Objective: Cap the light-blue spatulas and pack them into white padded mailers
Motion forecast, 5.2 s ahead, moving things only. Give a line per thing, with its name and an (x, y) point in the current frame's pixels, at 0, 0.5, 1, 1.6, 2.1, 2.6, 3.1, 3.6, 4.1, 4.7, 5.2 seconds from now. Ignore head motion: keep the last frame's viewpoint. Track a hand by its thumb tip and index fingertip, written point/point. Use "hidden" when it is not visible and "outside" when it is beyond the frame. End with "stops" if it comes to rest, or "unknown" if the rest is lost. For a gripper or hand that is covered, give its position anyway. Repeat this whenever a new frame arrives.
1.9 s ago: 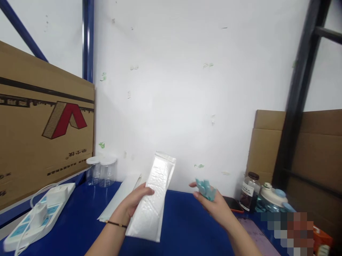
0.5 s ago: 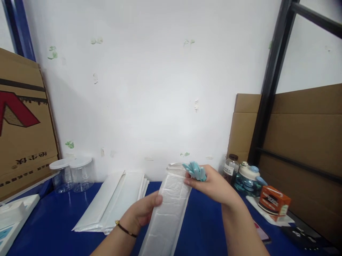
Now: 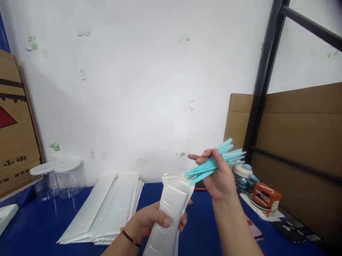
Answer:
white padded mailer: (169, 219) (160, 218) (147, 220) (150, 217) (138, 231) (123, 230) (161, 190) (157, 189) (158, 191) (158, 197) (158, 197)
bunch of light-blue spatulas: (215, 163) (185, 174) (174, 182) hidden hidden hidden hidden hidden hidden hidden hidden
white padded mailer: hidden hidden hidden hidden hidden hidden (105, 198) (120, 196) (142, 215) (170, 181) (153, 215)
bunch of light-blue spatulas: hidden hidden hidden hidden hidden hidden hidden hidden hidden (187, 199) (190, 211)
left hand: (169, 227)/(189, 204) (163, 223)/(188, 204) (158, 214)/(184, 198) (166, 189)/(172, 196) (162, 181)/(173, 183) (155, 178)/(159, 174) (127, 191)/(116, 181) (120, 196)/(123, 180) (146, 203)/(160, 188) (157, 166)/(159, 159) (129, 204)/(130, 187)
right hand: (213, 149)/(205, 158) (171, 181)/(166, 166) (176, 178)/(172, 182) (183, 175)/(178, 170) (174, 187)/(172, 189) (176, 184)/(176, 186) (183, 182)/(183, 183) (170, 196)/(167, 187) (171, 174)/(171, 172) (187, 191)/(181, 194) (188, 197)/(189, 196)

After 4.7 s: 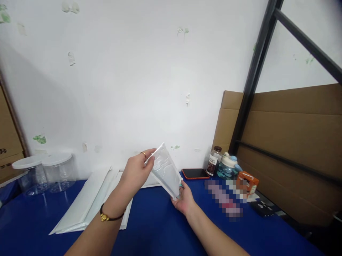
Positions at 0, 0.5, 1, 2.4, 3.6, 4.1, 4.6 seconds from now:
white padded mailer: (166, 171) (150, 202) (132, 204) (110, 184) hidden (82, 232) (136, 199)
bunch of light-blue spatulas: (181, 186) (183, 197) (171, 211) (163, 212) (172, 208) (169, 210) (181, 216)
left hand: (155, 157)/(157, 151) (127, 193)/(127, 178) (108, 190)/(109, 170) (76, 178)/(73, 167) unknown
right hand: (180, 180)/(175, 183) (181, 186)/(182, 184) (174, 197)/(180, 198) (161, 201)/(158, 195) (176, 196)/(177, 198) (175, 202)/(175, 204) (177, 199)/(174, 201)

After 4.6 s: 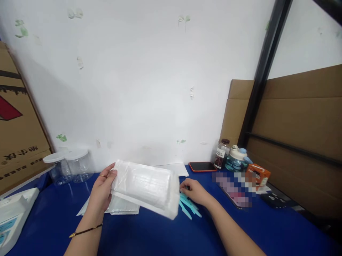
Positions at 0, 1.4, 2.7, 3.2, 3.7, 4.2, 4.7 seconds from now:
white padded mailer: (145, 188) (113, 177) stops
bunch of light-blue spatulas: (188, 205) (177, 197) (181, 206) hidden hidden hidden hidden
light-blue spatula: hidden hidden (180, 194) (175, 187) (170, 181) (166, 182) (166, 182)
light-blue spatula: hidden hidden hidden hidden (169, 198) (167, 187) (166, 187)
small clear cap: hidden hidden hidden hidden hidden (186, 187) (185, 180)
left hand: (118, 170)/(116, 163) (92, 182)/(76, 179) (175, 214)/(175, 200) (167, 188)/(169, 192) (167, 193)/(166, 192) (164, 190)/(164, 190) (167, 202)/(166, 200)
right hand: (184, 189)/(181, 191) (197, 181)/(190, 180) (187, 191)/(185, 187) (185, 189)/(184, 189) (178, 199)/(177, 194) (189, 188)/(190, 188) (175, 206)/(176, 202)

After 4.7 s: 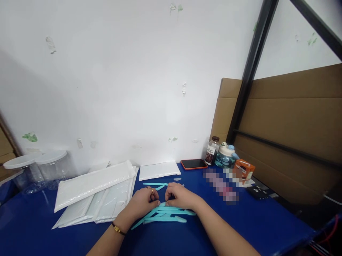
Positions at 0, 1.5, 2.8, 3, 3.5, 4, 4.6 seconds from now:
light-blue spatula: (162, 204) (163, 192) (157, 192) (164, 191) hidden hidden hidden
light-blue spatula: hidden hidden (172, 195) (166, 200) (157, 194) (152, 193) hidden
light-blue spatula: (176, 212) (176, 212) (176, 212) (176, 212) (176, 212) (177, 214) (152, 195)
left hand: (158, 204)/(157, 202) (147, 197)/(146, 199) (144, 193)/(146, 190) (159, 197)/(160, 197) (148, 193)/(150, 193) (164, 213)/(162, 213) (144, 193)/(143, 191)
right hand: (167, 207)/(168, 203) (179, 190)/(180, 191) (186, 199)/(186, 197) (179, 196)/(179, 195) (176, 197)/(176, 195) (192, 223)/(189, 214) (181, 192)/(180, 192)

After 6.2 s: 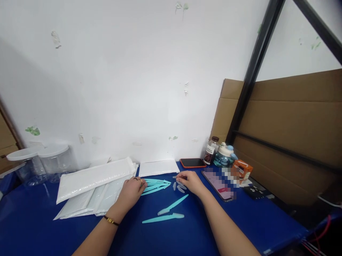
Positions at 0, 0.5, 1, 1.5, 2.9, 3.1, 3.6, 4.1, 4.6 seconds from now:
light-blue spatula: (174, 205) (168, 205) (182, 223) (174, 239) hidden hidden hidden hidden hidden
light-blue spatula: (163, 218) (163, 218) (163, 218) (163, 218) (165, 208) (162, 200) (162, 207) (160, 205) (159, 201)
small clear cap: hidden hidden hidden hidden hidden hidden (176, 191) (174, 193) (168, 199)
left hand: (147, 184)/(145, 189) (149, 183)/(151, 183) (159, 192)/(163, 190) (159, 195)/(162, 194) (159, 208)/(157, 208) (158, 201)/(155, 203) (158, 210)/(155, 210) (154, 207)/(153, 207) (154, 204)/(152, 204)
right hand: (178, 179)/(177, 179) (168, 210)/(166, 206) (172, 204)/(171, 200) (182, 245)/(177, 236) (177, 210)/(179, 208) (175, 204)/(175, 199) (189, 183)/(188, 183) (179, 196)/(175, 195) (172, 198)/(168, 200)

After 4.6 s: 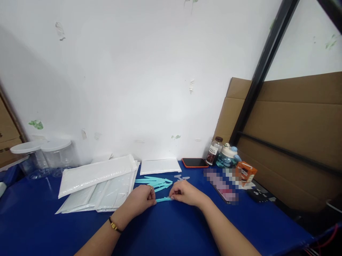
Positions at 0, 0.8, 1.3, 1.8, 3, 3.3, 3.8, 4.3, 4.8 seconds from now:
light-blue spatula: (160, 200) (160, 207) stops
light-blue spatula: (160, 188) (162, 194) (162, 198) stops
small clear cap: (169, 198) (174, 206) stops
small clear cap: hidden (181, 194) (177, 197) (174, 202) (176, 198) stops
left hand: (155, 203)/(153, 203) (152, 193)/(151, 199) (151, 195)/(150, 201) (156, 199)/(156, 201) (151, 181)/(149, 188) (157, 185)/(156, 194) (159, 186)/(157, 197) stops
right hand: (173, 198)/(170, 200) (186, 198)/(184, 197) (183, 199)/(181, 199) (179, 203)/(177, 203) (179, 189)/(176, 189) (179, 181)/(177, 182) (176, 185)/(173, 187) stops

